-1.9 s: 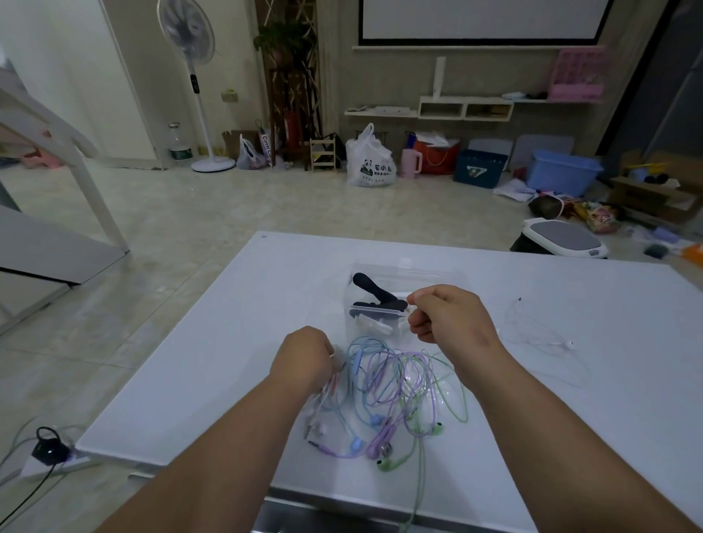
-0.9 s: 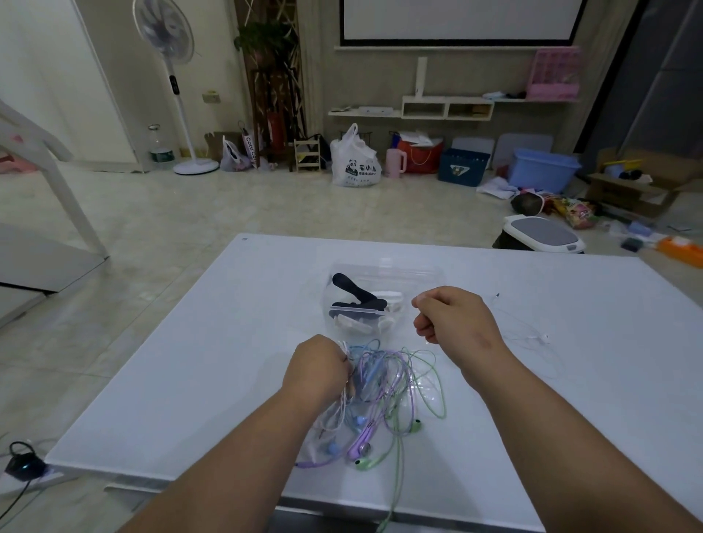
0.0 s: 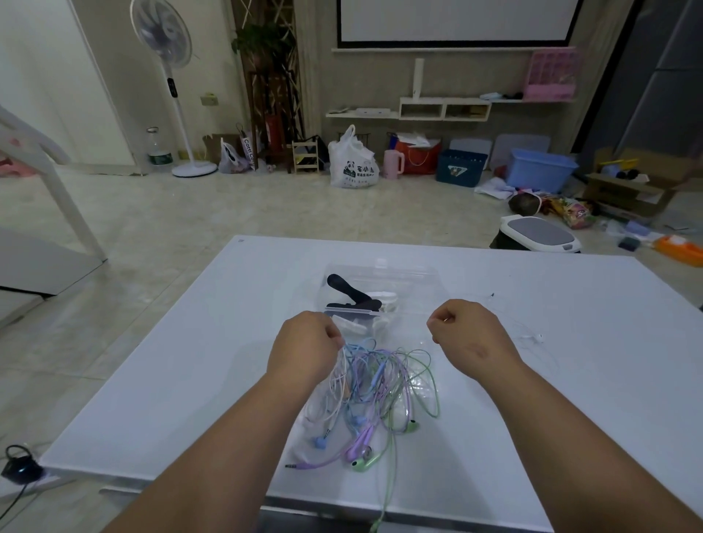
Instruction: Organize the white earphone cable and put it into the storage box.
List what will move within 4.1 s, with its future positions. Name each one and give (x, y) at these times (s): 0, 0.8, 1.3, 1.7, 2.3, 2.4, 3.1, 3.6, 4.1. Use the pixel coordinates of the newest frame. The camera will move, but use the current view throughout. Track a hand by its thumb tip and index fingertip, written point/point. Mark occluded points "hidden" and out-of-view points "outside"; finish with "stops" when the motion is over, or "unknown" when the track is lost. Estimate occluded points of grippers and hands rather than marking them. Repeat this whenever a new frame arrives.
white earphone cable with inline remote: (527, 339) (527, 339) (517, 336) (507, 343) (522, 322) (510, 313) (276, 301) (174, 316) (174, 322)
left hand: (330, 335)/(338, 341) (440, 351)/(449, 337) (445, 356)/(451, 347) (441, 354)/(449, 348) (430, 334)/(441, 306) (424, 333)/(425, 288) (309, 322)/(318, 294) (261, 330)/(264, 326) (219, 297)/(222, 306)
right hand: (438, 320)/(428, 327) (466, 361)/(498, 311) (501, 359)/(497, 351) (466, 358)/(467, 331) (482, 285)/(476, 294) (471, 274)/(464, 279) (333, 278)/(323, 278) (278, 300)/(259, 296) (286, 305)/(277, 312)

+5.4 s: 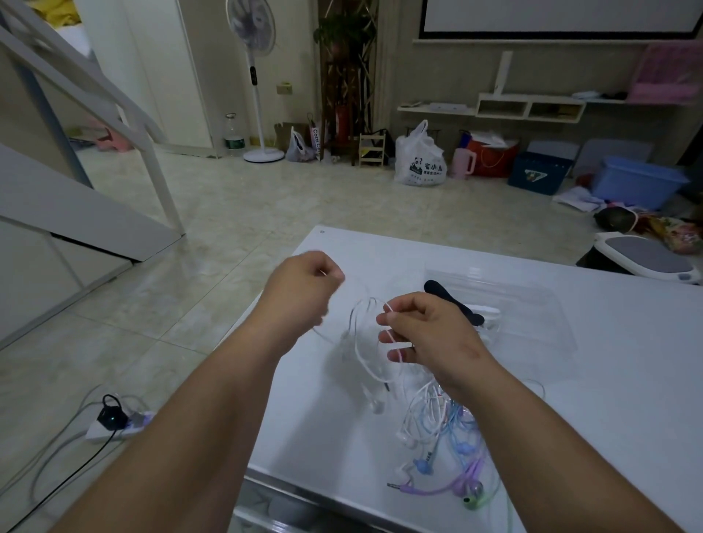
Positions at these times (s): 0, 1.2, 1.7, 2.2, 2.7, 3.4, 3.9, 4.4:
white earphone cable with inline remote: (366, 341) (366, 340) (355, 334) (360, 333) (360, 338) (358, 320) (340, 320) (356, 304)
left hand: (336, 273)/(341, 282) (365, 310)/(365, 316) (315, 239)/(321, 248) (307, 279)/(283, 305) (310, 294)/(281, 309) (320, 242)/(322, 240) (290, 213)/(311, 219) (304, 203)/(326, 194)
right hand: (388, 316)/(384, 314) (405, 293)/(399, 291) (417, 316)/(409, 324) (482, 276)/(470, 276) (519, 271)/(505, 272) (491, 272)/(480, 270) (421, 291)/(413, 300) (355, 329)/(370, 298)

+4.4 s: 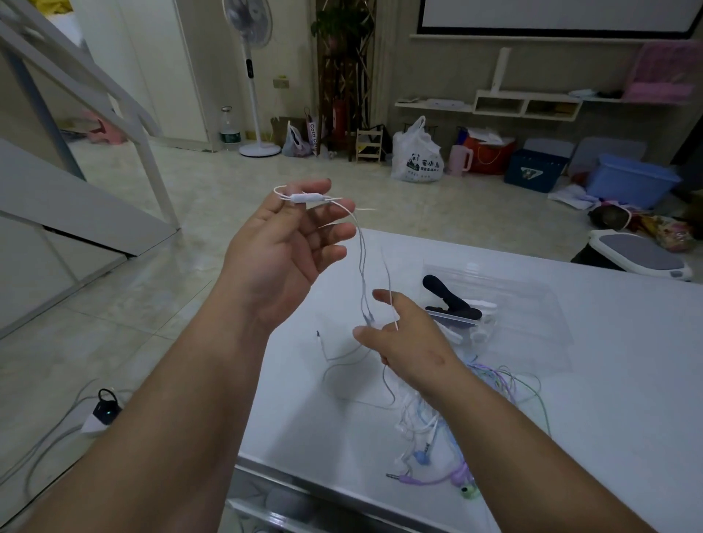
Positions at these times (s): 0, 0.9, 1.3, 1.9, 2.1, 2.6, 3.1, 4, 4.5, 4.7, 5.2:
white earphone cable with inline remote: (357, 297) (350, 301) (337, 293) (348, 357) (351, 368) (360, 366) (354, 333) (347, 332) (352, 365) (348, 355) (344, 324)
left hand: (306, 195)/(328, 187) (308, 200)/(323, 207) (281, 179)/(301, 184) (331, 292)/(352, 294) (310, 311)/(349, 318) (362, 298)/(369, 300) (285, 216)/(293, 226) (260, 215)/(265, 227) (352, 281)/(369, 273) (351, 281)/(364, 278) (247, 215)/(253, 222)
right hand: (355, 323)/(369, 292) (401, 312)/(395, 319) (409, 308)/(391, 312) (410, 287)/(400, 271) (425, 281)/(426, 274) (402, 310)/(397, 295) (417, 284)/(409, 311) (368, 296)/(361, 321) (364, 293)/(362, 318) (364, 290)/(361, 316) (375, 284)/(371, 298)

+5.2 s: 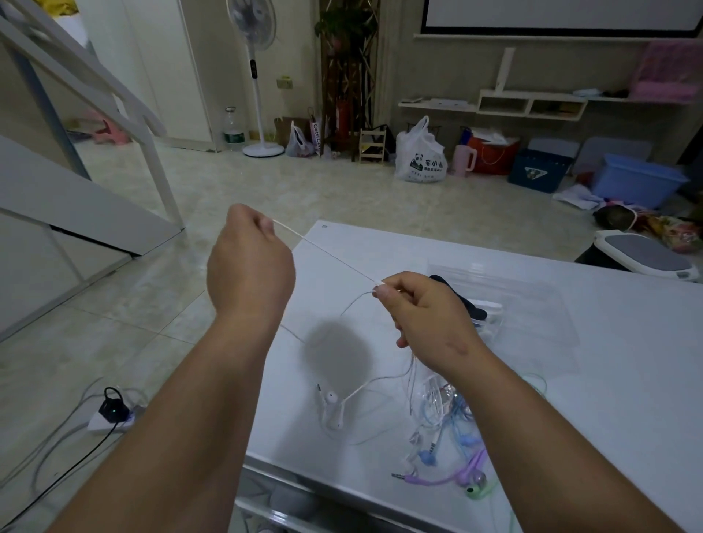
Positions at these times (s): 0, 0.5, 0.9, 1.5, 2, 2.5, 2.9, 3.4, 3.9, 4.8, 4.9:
white earphone cable with inline remote: (349, 324) (357, 345) (353, 355) (351, 301) (351, 288) (350, 291) (362, 295) (345, 285) (331, 280) (331, 298) (340, 306)
left hand: (253, 215)/(260, 221) (262, 291)/(276, 286) (371, 292)/(368, 306) (320, 220)/(327, 243) (303, 246)/(309, 263) (340, 266)/(344, 275) (348, 256)/(353, 257) (280, 196)/(301, 199) (265, 187)/(266, 186) (286, 209)/(296, 236) (312, 223)/(306, 251)
right hand: (381, 284)/(377, 298) (393, 277)/(384, 288) (388, 280)/(381, 293) (377, 291)/(378, 307) (403, 284)/(392, 305) (392, 274)/(382, 296) (350, 308)/(349, 283) (360, 291)/(354, 317) (359, 309)/(356, 335) (373, 296)/(361, 306) (380, 286)/(370, 294)

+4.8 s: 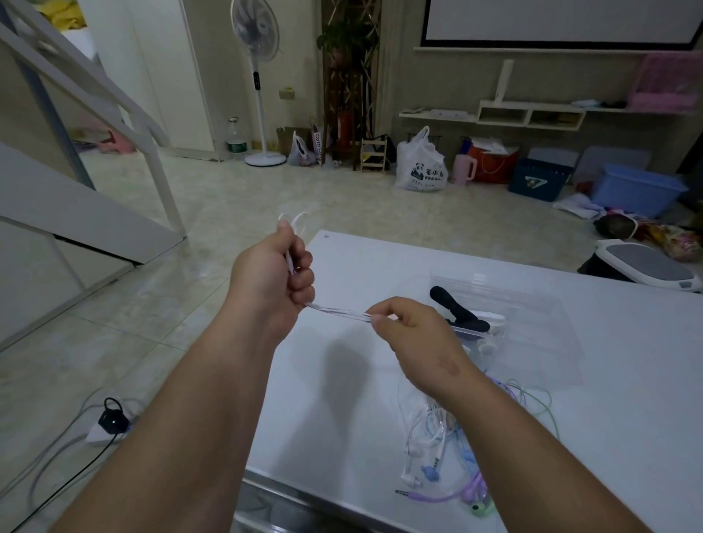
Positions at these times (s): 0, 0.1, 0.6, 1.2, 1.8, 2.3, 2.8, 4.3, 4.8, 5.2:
white earphone cable with inline remote: (335, 311) (344, 320) (358, 329) (374, 300) (392, 291) (390, 306) (379, 300) (384, 327) (379, 330) (373, 329)
left hand: (290, 223)/(300, 250) (316, 237)/(310, 265) (365, 281)/(339, 307) (355, 287)/(363, 282) (363, 264)/(370, 256) (362, 280)/(379, 278) (347, 271)/(348, 258) (369, 300)/(381, 304) (353, 303)/(366, 313) (354, 292)/(364, 305)
right hand: (377, 309)/(364, 320) (384, 299)/(373, 308) (379, 290)/(375, 278) (399, 286)/(395, 287) (432, 267)/(426, 295) (418, 299)/(416, 309) (406, 281)/(390, 296) (410, 290)/(422, 327) (410, 284)/(405, 332) (403, 308)/(408, 300)

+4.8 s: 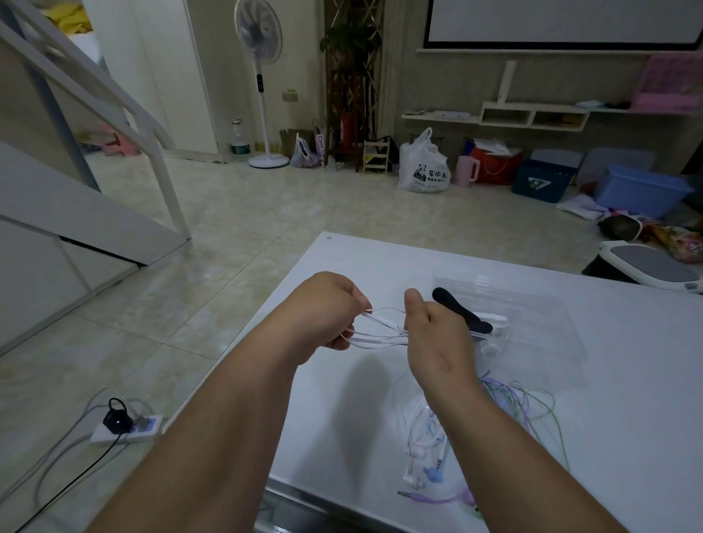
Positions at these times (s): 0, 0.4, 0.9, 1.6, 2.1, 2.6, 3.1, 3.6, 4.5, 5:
white earphone cable with inline remote: (381, 331) (375, 330) (368, 314) (353, 311) (359, 296) (408, 281) (396, 282) (389, 283) (394, 303) (403, 313)
left hand: (356, 304)/(369, 314) (357, 292)/(366, 305) (354, 276)/(354, 283) (349, 269)/(348, 282) (331, 266)/(340, 266) (346, 256)/(350, 265) (348, 238)/(403, 286) (363, 250)/(398, 266) (385, 283)/(406, 274) (395, 285)/(413, 274)
right hand: (412, 285)/(407, 332) (405, 309)/(410, 301) (390, 284)/(399, 339) (354, 326)/(373, 364) (378, 305)/(370, 334) (415, 290)/(405, 314) (403, 287)/(397, 315) (394, 288)/(382, 315) (385, 296)/(371, 323) (391, 328)/(382, 335)

